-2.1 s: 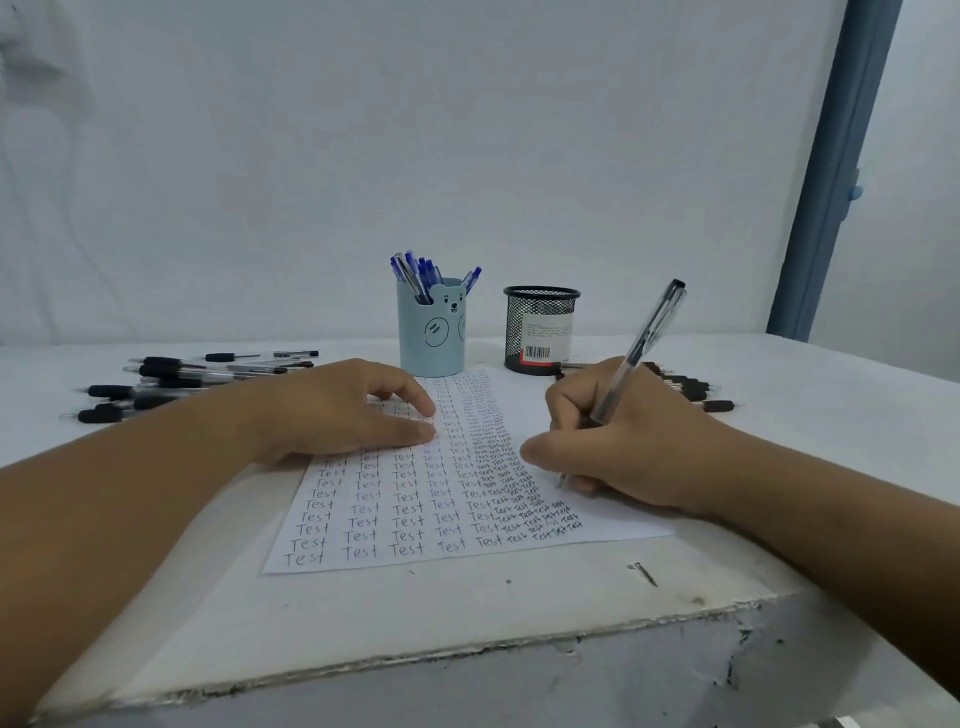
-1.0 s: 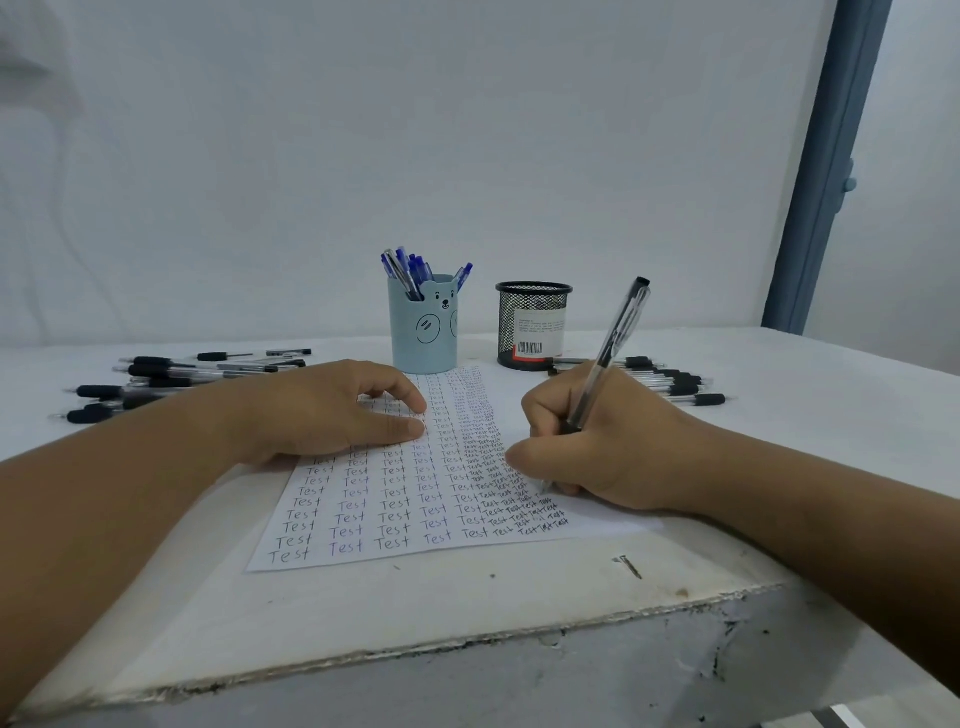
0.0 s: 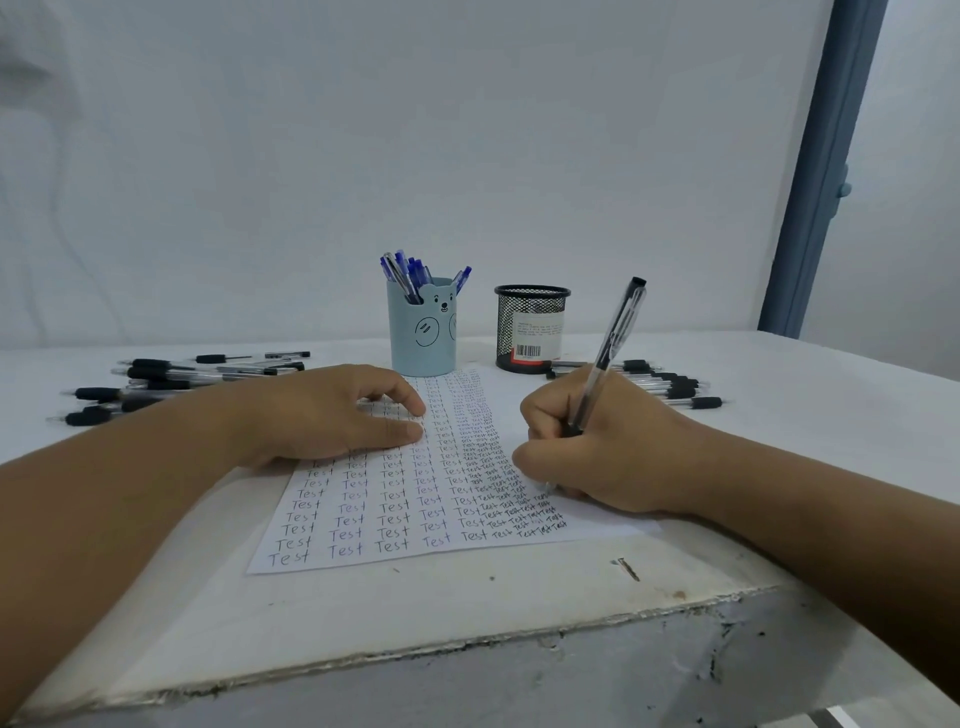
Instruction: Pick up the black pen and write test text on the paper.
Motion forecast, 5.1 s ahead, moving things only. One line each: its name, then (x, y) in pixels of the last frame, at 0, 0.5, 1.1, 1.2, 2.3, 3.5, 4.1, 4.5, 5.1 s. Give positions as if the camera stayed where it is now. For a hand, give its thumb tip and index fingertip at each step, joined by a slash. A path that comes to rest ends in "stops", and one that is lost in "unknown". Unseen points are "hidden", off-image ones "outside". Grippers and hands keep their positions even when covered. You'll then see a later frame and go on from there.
clear pen with black grip: (597, 377) (566, 341) (541, 394) (540, 397) (640, 412) (672, 404) stops
clear pen with black grip: hidden hidden hidden hidden hidden hidden (230, 376) (226, 272) (297, 316)
left hand: (427, 431)/(429, 417) (427, 434)/(429, 420) (427, 431)/(428, 418) (427, 432)/(429, 417) (427, 430)/(428, 417) (226, 415)/(244, 392) (255, 388)/(256, 379) (210, 234)/(241, 252) (240, 263)/(253, 286)
right hand: (527, 455)/(582, 456) (536, 336)/(563, 370) (521, 401)/(524, 389) (519, 403)/(528, 392) (637, 409)/(619, 408) (413, 411)/(406, 414) (403, 400)/(395, 404) (408, 381)/(401, 383) (382, 358)/(378, 339)

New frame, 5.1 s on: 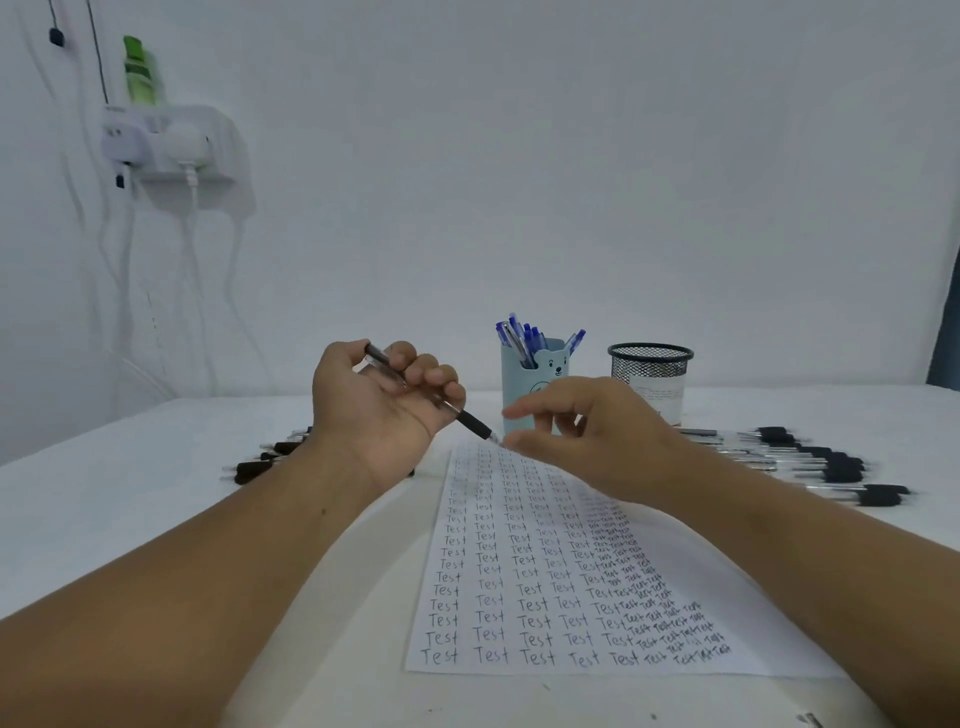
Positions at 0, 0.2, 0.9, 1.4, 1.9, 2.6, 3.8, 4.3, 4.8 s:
clear pen with black grip: (432, 393) (469, 399) (715, 403) (795, 490) (765, 485) (762, 485) (772, 485) stops
left hand: (384, 345)/(397, 368) (423, 344)/(443, 366) (549, 495)/(542, 477) (538, 520)/(542, 493) stops
right hand: (509, 435)/(503, 413) (511, 449)/(506, 435) (594, 457)/(657, 470) (635, 555)/(713, 564) (646, 553)/(714, 567) (645, 552)/(716, 571) (659, 553)/(730, 564) (661, 550)/(733, 560) (669, 558)/(732, 559)

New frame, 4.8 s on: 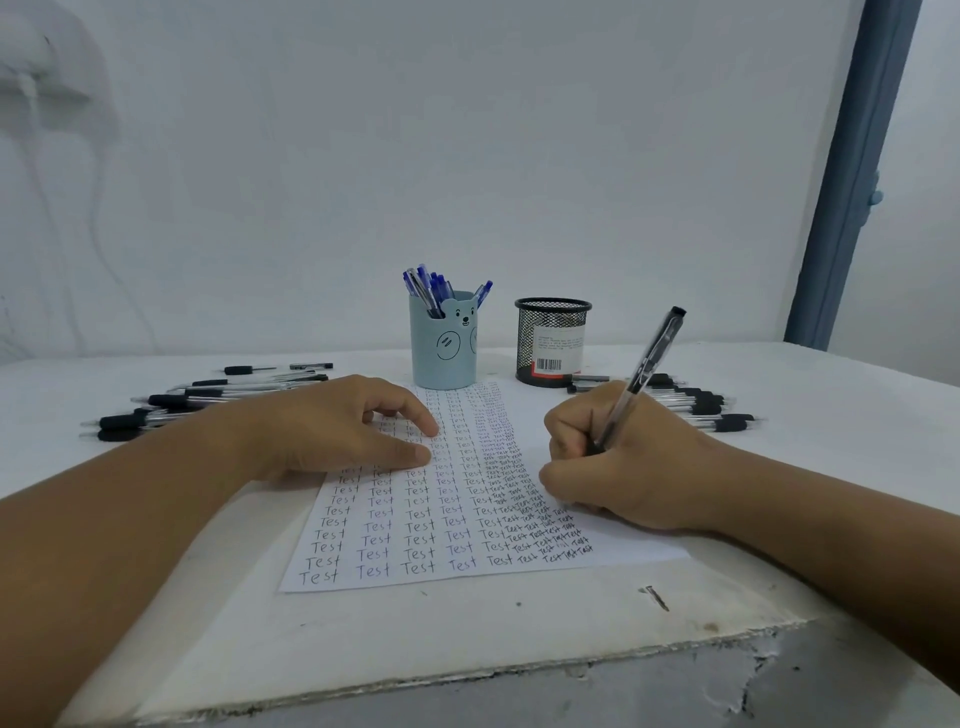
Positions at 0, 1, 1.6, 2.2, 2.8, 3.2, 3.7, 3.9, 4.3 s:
clear pen with black grip: (629, 396) (564, 400) (556, 421) (644, 431) (652, 432) (666, 431) (685, 431) stops
black-topped clear pen with black grip: hidden hidden hidden hidden hidden hidden (242, 427) (246, 428) (271, 341)
left hand: (434, 460)/(445, 435) (437, 457)/(449, 431) (436, 459)/(448, 433) (439, 463)/(450, 435) (451, 467)/(454, 432) (417, 428)/(421, 407) (301, 419)/(310, 405) (295, 430)/(304, 416) (293, 294)/(301, 301)
right hand: (549, 477)/(600, 471) (549, 406)/(552, 405) (547, 418)/(541, 421) (646, 434)/(626, 426) (677, 431)/(627, 422) (555, 400)/(522, 407) (402, 436)/(393, 446) stops

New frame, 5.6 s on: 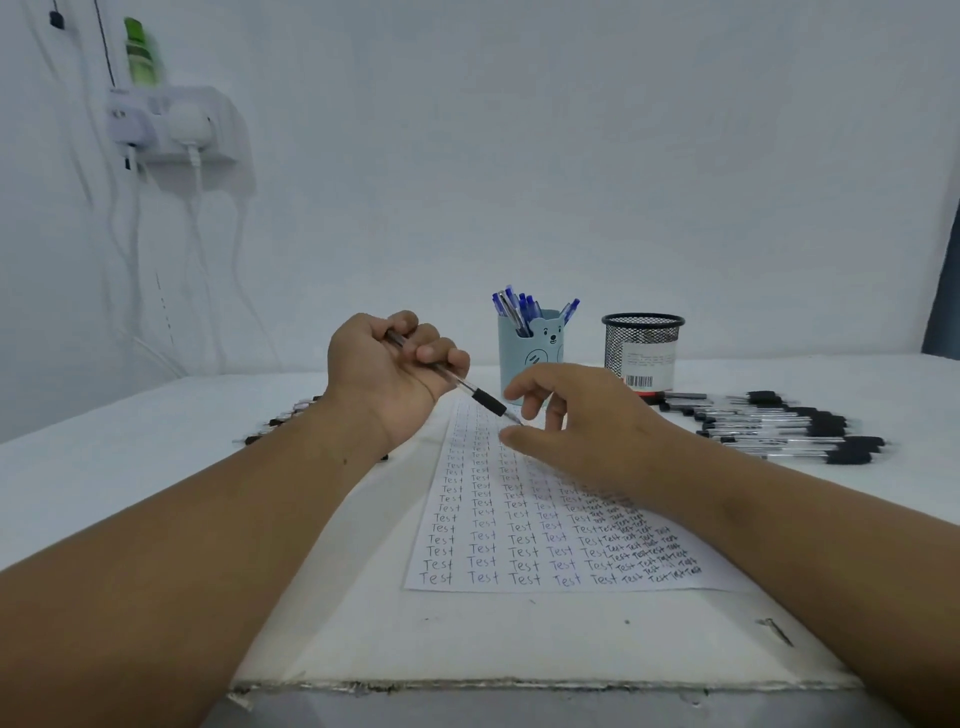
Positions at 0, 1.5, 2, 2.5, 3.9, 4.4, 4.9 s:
black-topped clear pen with black grip: (454, 378) (699, 403) stops
left hand: (406, 331)/(405, 330) (533, 485)/(535, 446) stops
right hand: (501, 427)/(503, 394) (594, 470)/(666, 473) (634, 488)/(681, 489) (632, 487)/(679, 486) (635, 488)/(687, 488) stops

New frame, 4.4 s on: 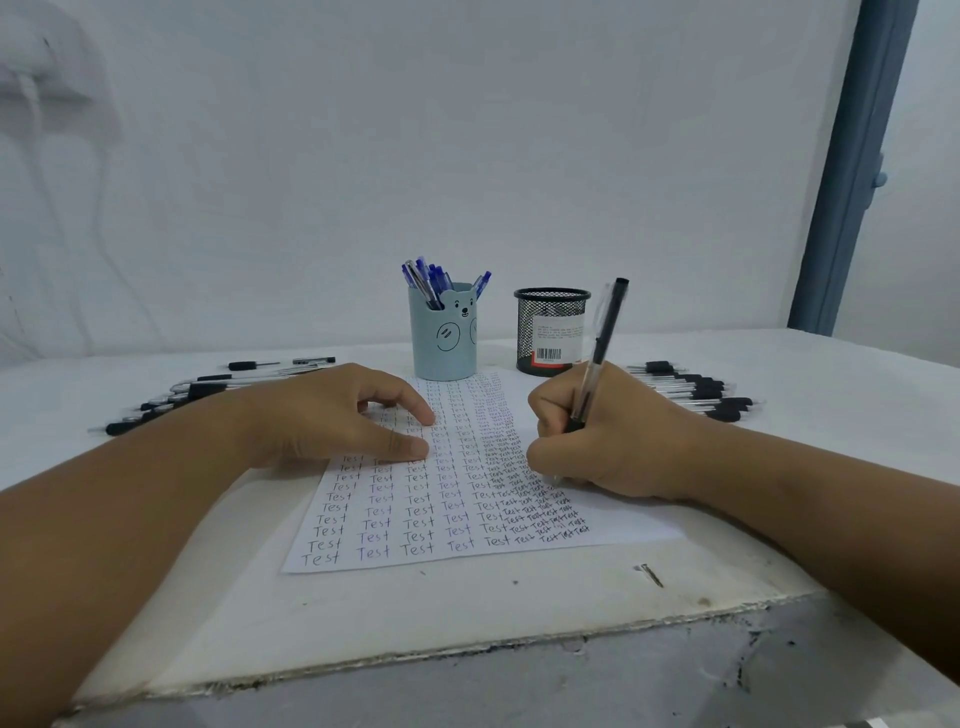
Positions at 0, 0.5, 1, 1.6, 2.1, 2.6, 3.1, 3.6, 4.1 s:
black-topped clear pen with black grip: (593, 374) (594, 373) (589, 373) (588, 340) (548, 388) (534, 399) (643, 381) (640, 384) hidden
right hand: (536, 454)/(580, 444) (539, 452)/(581, 443) (536, 454)/(583, 441) (560, 324)/(567, 341) (533, 392)/(522, 392) (522, 402)/(513, 408) (648, 374)/(613, 380) (669, 390)/(611, 384) (649, 399)/(607, 402)

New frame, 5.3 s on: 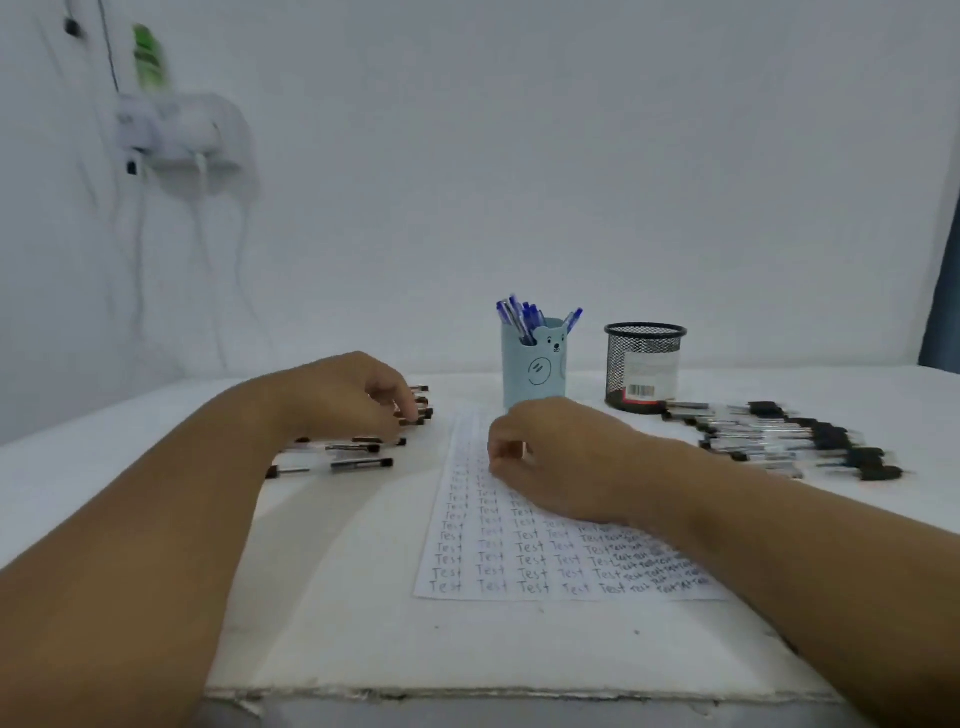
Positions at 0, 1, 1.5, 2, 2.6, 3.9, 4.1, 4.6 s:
black-topped clear pen with black grip: (382, 419) (386, 374) (418, 374) (509, 384) (715, 411) (706, 422) stops
left hand: (393, 433)/(415, 425) (355, 312)/(365, 330) (372, 317)/(378, 333) (435, 318)/(485, 342) (546, 496)/(548, 464) (538, 499)/(542, 465) stops
right hand: (487, 455)/(497, 465) (492, 458)/(492, 468) (496, 415)/(495, 435) (526, 420)/(542, 434) (609, 453)/(655, 465) (633, 503)/(679, 503) (629, 493)/(676, 496) (632, 495)/(682, 494)

